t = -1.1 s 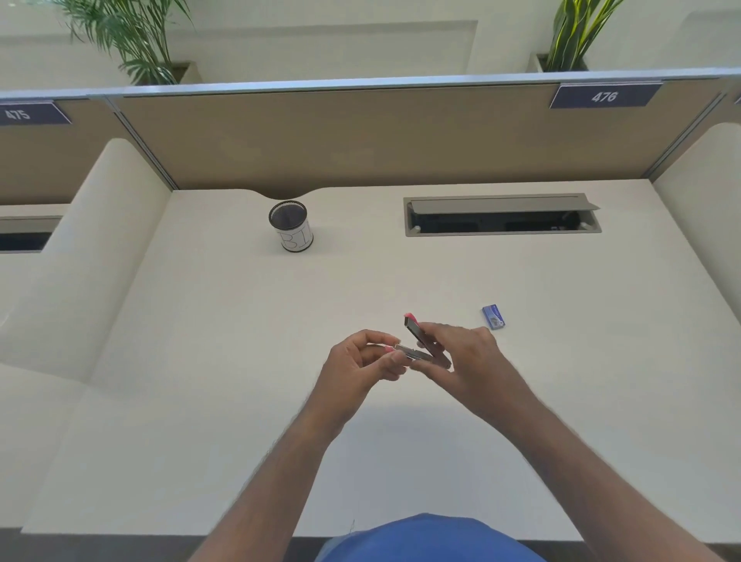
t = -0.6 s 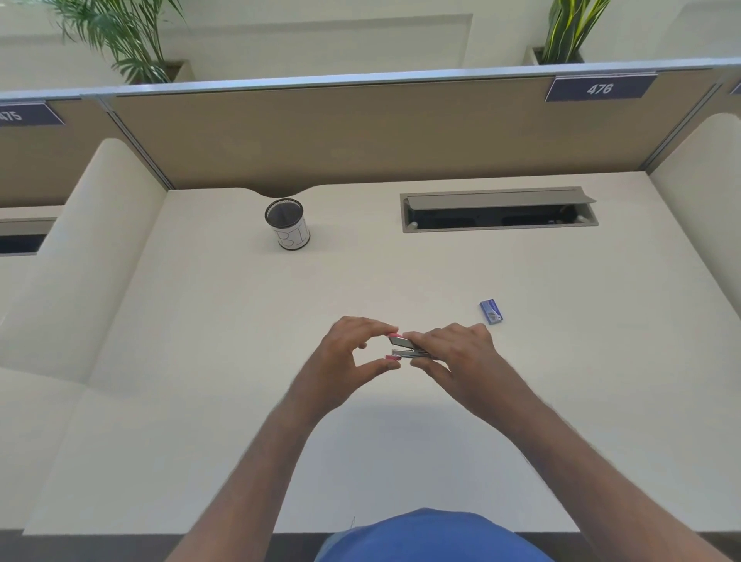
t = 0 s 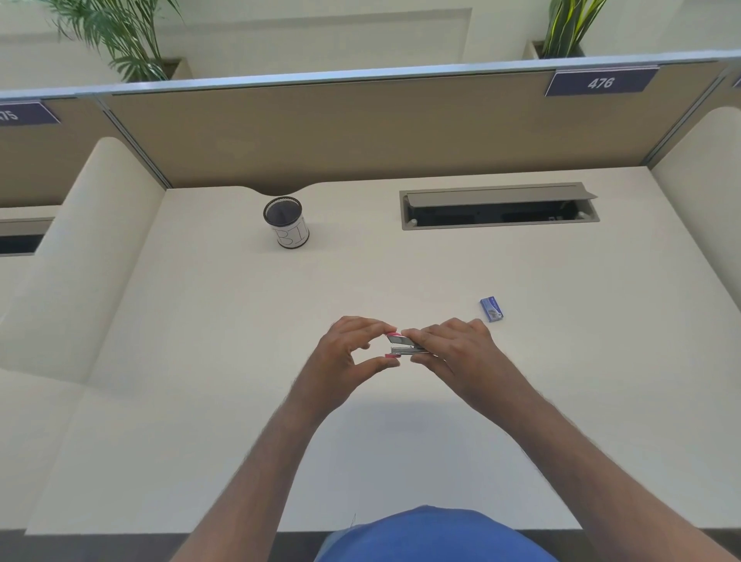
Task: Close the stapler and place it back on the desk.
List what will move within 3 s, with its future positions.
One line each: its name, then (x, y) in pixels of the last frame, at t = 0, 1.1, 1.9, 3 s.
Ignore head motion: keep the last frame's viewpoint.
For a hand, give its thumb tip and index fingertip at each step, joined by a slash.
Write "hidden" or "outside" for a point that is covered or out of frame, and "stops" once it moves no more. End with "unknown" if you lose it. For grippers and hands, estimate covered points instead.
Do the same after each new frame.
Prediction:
small metal stapler with pink tips: (410, 345) (409, 344) (413, 353) (411, 361)
left hand: (393, 358)/(392, 329) (391, 355)/(391, 330) (396, 364)/(393, 339) (396, 370)/(387, 349)
right hand: (416, 351)/(402, 328) (418, 353)/(404, 330) (430, 362)/(426, 353) (438, 366)/(429, 352)

